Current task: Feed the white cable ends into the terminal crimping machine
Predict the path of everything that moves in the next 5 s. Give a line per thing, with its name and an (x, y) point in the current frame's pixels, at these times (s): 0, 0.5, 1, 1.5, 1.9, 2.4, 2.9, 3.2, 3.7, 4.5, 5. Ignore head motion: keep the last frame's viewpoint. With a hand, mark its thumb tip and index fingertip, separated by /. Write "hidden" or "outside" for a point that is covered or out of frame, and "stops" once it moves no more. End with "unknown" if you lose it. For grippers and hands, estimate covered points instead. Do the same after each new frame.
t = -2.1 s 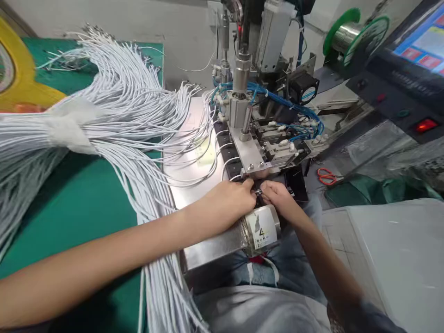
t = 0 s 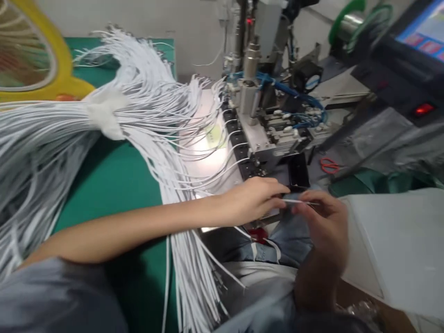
white cable: (291, 201) (291, 199) (286, 197) (285, 194) (285, 198) (281, 189) (285, 196) (283, 190) (286, 191) (265, 170) (264, 171)
left hand: (289, 204)/(291, 202) (292, 202)/(297, 207) (277, 195)/(282, 205) (284, 197)/(283, 207) (274, 194)/(276, 202) (278, 192)/(270, 196) (286, 200)/(286, 209) (282, 195)/(280, 205) (283, 194)/(281, 205) (253, 175)/(254, 180) (250, 177)/(259, 176)
right hand: (298, 205)/(302, 203) (296, 198)/(295, 200) (291, 198)/(286, 203) (293, 194)/(283, 199) (288, 199)/(282, 201) (286, 192)/(281, 202) (290, 194)/(282, 201) (288, 191)/(293, 182) (299, 187)/(295, 192) (269, 169)/(268, 173) (266, 169)/(267, 174)

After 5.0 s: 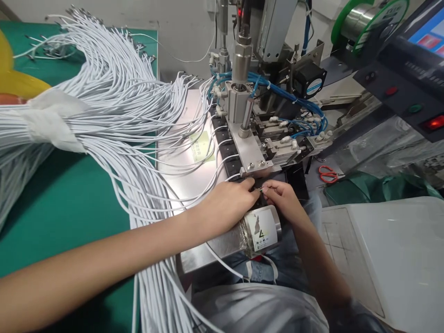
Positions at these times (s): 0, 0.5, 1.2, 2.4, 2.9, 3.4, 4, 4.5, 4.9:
white cable: (258, 190) (257, 190) hidden (229, 159) stops
left hand: (242, 199)/(253, 195) (243, 200)/(253, 195) (221, 193)/(226, 196) (265, 203)/(270, 207) (260, 200)/(267, 204) (254, 201)/(261, 202) (252, 198)/(258, 198) (265, 203)/(256, 218) (260, 200)/(262, 209)
right hand: (260, 189)/(262, 193) (260, 185)/(265, 194) (251, 265)/(248, 257) (271, 200)/(272, 203) (271, 199)/(273, 210) (272, 200)/(273, 215) (272, 198)/(271, 212) (271, 192)/(267, 183) (276, 192)/(272, 185)

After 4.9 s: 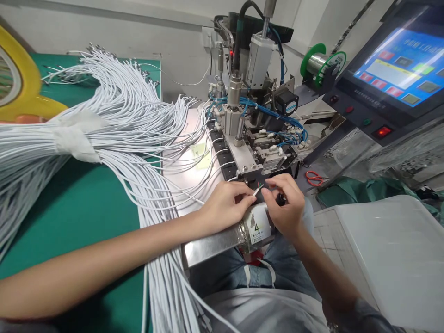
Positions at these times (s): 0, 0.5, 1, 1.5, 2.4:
left hand: (253, 197)/(255, 204) (253, 195)/(256, 201) (249, 197)/(249, 201) (245, 196)/(252, 194) (240, 200)/(248, 196)
right hand: (265, 188)/(262, 183) (264, 187)/(262, 192) (259, 191)/(260, 196) (256, 190)/(257, 194) (255, 188)/(255, 191)

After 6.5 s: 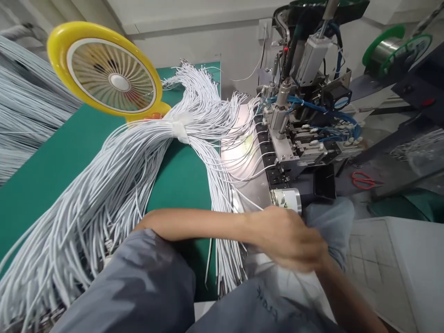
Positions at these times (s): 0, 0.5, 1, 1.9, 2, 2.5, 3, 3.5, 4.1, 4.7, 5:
white cable: hidden (296, 177) (291, 177) (288, 174) stops
left hand: (318, 265)/(308, 245) (289, 177)/(293, 181) (289, 178)/(292, 183) (287, 175)/(285, 180) (286, 173)/(285, 179) (283, 171)/(279, 177) (288, 176)/(290, 180) (283, 176)/(285, 179) (285, 176)/(285, 180) (281, 177)/(288, 179) (278, 177)/(281, 178)
right hand: (263, 212)/(263, 216) (300, 176)/(297, 176) (296, 176)/(291, 181) (292, 172)/(286, 179) (292, 173)/(288, 179) (292, 175)/(291, 187) (293, 171)/(285, 177) (291, 172)/(292, 185) (294, 173)/(290, 173) (294, 173)/(292, 177) (291, 175)/(290, 178)

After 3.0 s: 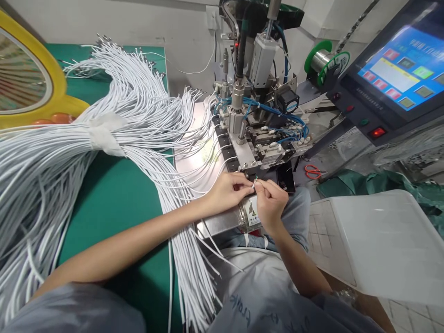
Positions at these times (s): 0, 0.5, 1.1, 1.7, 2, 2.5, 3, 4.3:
left hand: (253, 187)/(255, 191) (249, 186)/(250, 190) (250, 187)/(251, 191) (247, 187)/(254, 187) (244, 187)/(248, 187) (242, 190)/(249, 188) (242, 190)/(249, 186) (259, 203)/(250, 205)
right hand: (257, 182)/(251, 188) (256, 182)/(258, 196) (258, 183)/(255, 183) (259, 182)/(258, 186) (256, 183)/(256, 185) (255, 183)/(256, 186) (255, 181)/(255, 183) (239, 230)/(236, 235)

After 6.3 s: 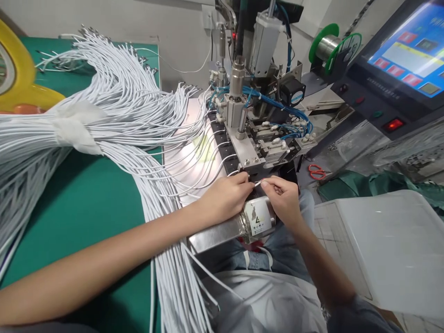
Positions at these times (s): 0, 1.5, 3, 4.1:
left hand: (251, 190)/(252, 191) (242, 192)/(251, 187) (225, 184)/(228, 184) (274, 220)/(277, 225)
right hand: (264, 182)/(259, 187) (255, 179)/(260, 188) (261, 225)/(257, 230) (283, 216)/(280, 216)

